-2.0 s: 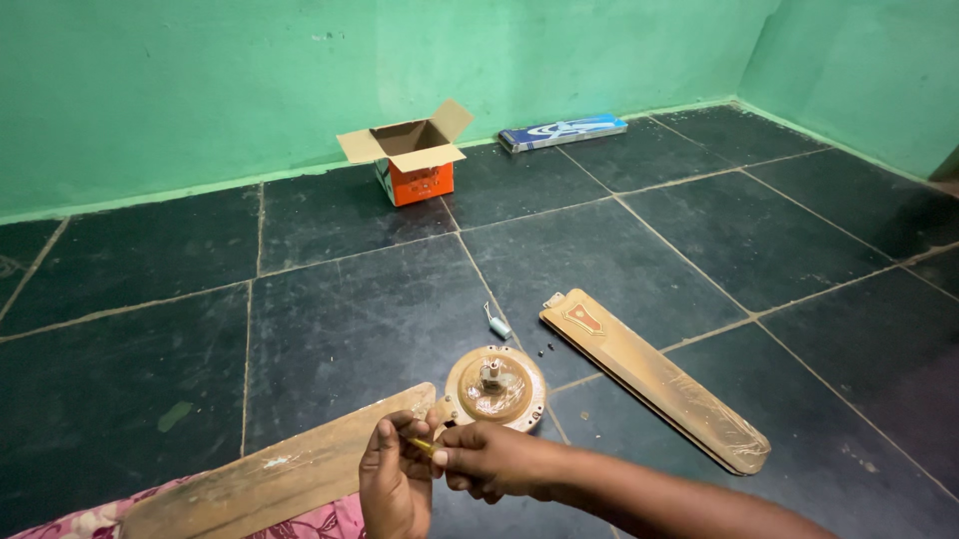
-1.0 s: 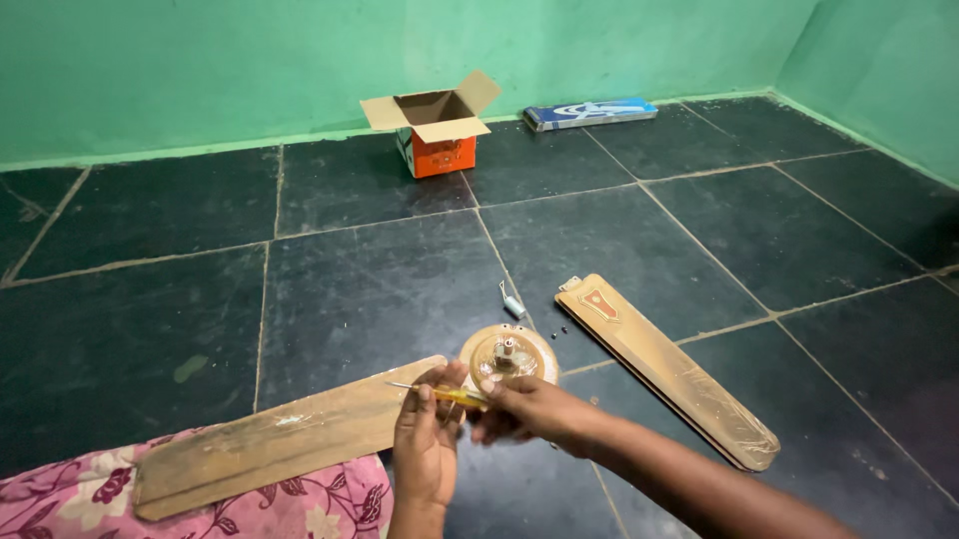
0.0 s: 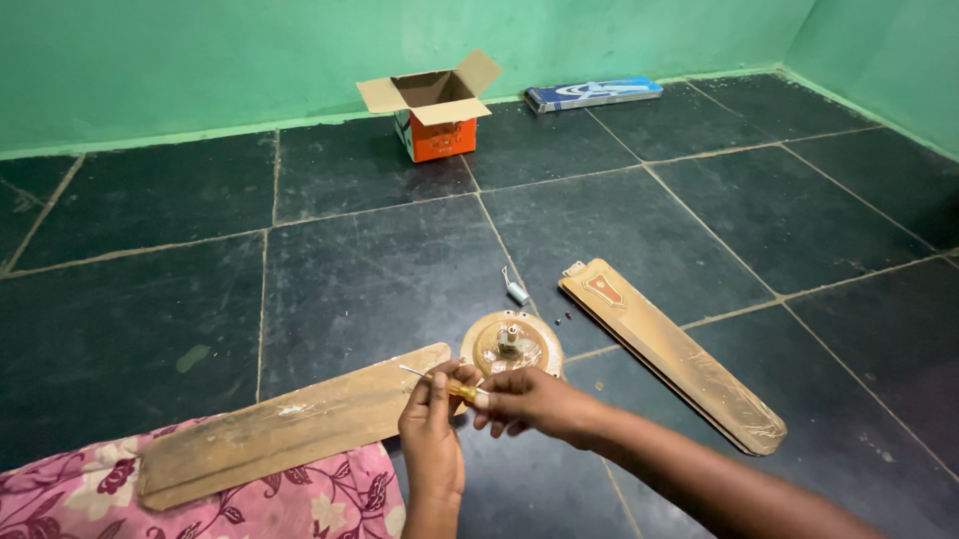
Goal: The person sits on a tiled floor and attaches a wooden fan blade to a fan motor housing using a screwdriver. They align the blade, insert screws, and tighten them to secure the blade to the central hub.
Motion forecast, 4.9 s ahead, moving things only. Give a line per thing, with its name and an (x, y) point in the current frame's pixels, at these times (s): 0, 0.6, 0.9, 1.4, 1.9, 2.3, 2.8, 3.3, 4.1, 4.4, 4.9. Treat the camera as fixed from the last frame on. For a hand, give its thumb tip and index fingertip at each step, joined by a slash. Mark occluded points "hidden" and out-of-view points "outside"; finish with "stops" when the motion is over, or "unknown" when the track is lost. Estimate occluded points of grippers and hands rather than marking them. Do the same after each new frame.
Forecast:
yellow-handled screwdriver: (454, 388) (448, 384) (446, 384) (444, 384) (440, 387) (437, 386) (489, 359) (477, 365) hidden hidden hidden
plain tan fan blade: (297, 427) (297, 427) (297, 427) (297, 427) (297, 427) (297, 427) (311, 418) stops
left hand: (436, 378)/(454, 366) (424, 377)/(441, 362) (427, 376)/(443, 361) (425, 378)/(440, 360) (423, 380)/(438, 359) (424, 379)/(439, 360) (421, 387)/(424, 374) (490, 434)/(467, 397) (493, 442)/(462, 410) stops
right hand: (479, 398)/(474, 411) (487, 398)/(480, 381) (481, 394)/(477, 382) (480, 393)/(476, 386) (469, 378)/(461, 403) (459, 393)/(472, 412) (498, 357)/(492, 348) (492, 355)/(488, 358) (488, 358)/(485, 360) (485, 360)/(492, 360) (479, 362)/(486, 364)

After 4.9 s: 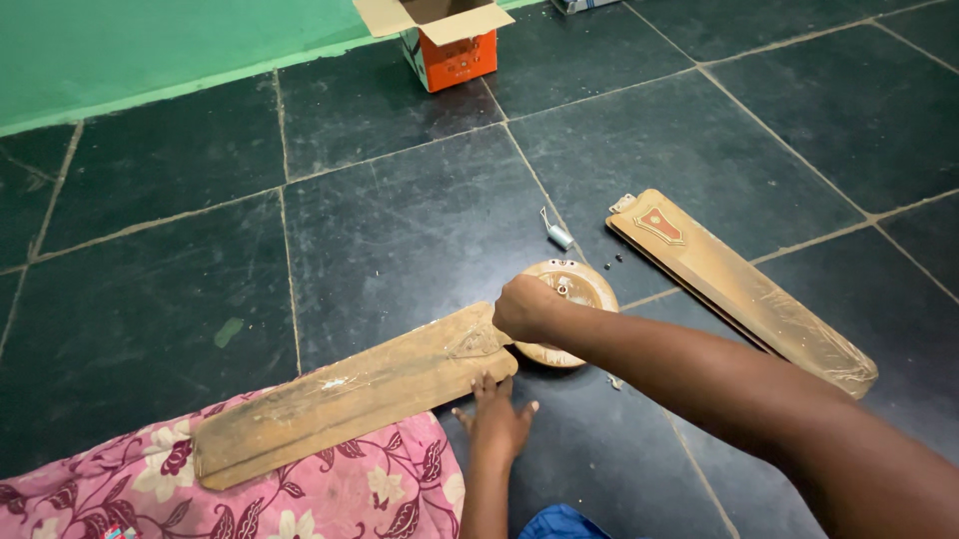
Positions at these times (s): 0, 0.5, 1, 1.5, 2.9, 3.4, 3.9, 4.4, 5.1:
yellow-handled screwdriver: hidden hidden hidden hidden (524, 306) (520, 311) (517, 316) (565, 299) (541, 299)
plain tan fan blade: (351, 395) (351, 398) (347, 459) (434, 537) (490, 341) (482, 318) (471, 292) (471, 292) (424, 312)
left hand: (536, 407)/(504, 374) (512, 379)/(482, 353) (480, 373)/(448, 347) (522, 366)/(477, 324) (520, 334)/(513, 313) (478, 305)/(475, 287) (524, 324)/(524, 304) (536, 328)/(528, 310) (491, 327)/(486, 318)
right hand: (518, 323)/(526, 323) (516, 326)/(522, 326) (551, 334)/(556, 334) (610, 322)/(600, 308) (556, 313)/(550, 303) (464, 285)/(460, 261) (538, 323)/(537, 304) (573, 290)/(571, 277) (542, 300)/(537, 287)

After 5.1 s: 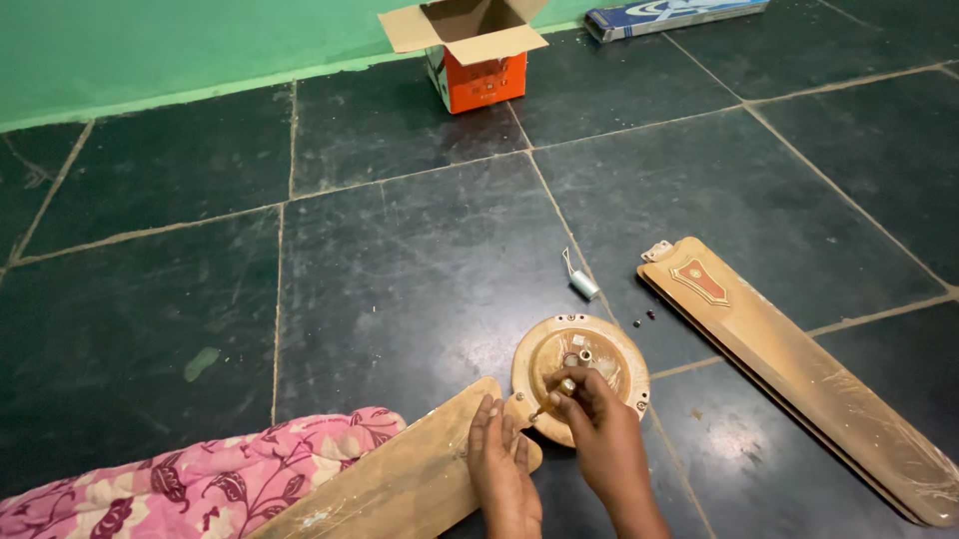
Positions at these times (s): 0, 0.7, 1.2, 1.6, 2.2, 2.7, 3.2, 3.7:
yellow-handled screwdriver: (557, 395) (554, 397) (544, 400) (520, 407) (536, 412) (519, 413) (602, 386) (544, 393)
plain tan fan blade: (393, 487) (350, 508) (353, 517) outside outside (426, 534) (391, 478) (354, 478)
left hand: (494, 415)/(489, 398) (489, 407)/(485, 391) (487, 414)/(483, 395) (505, 413)/(502, 392) (529, 420)/(518, 396) (529, 412)/(511, 398) (478, 414)/(469, 403) (481, 417)/(472, 405)
right hand: (560, 397)/(554, 379) (561, 399)/(552, 378) (549, 403)/(540, 384) (523, 415)/(513, 397) (540, 417)/(542, 391) (526, 418)/(526, 394) (591, 388)/(598, 374) (539, 402)/(542, 386)

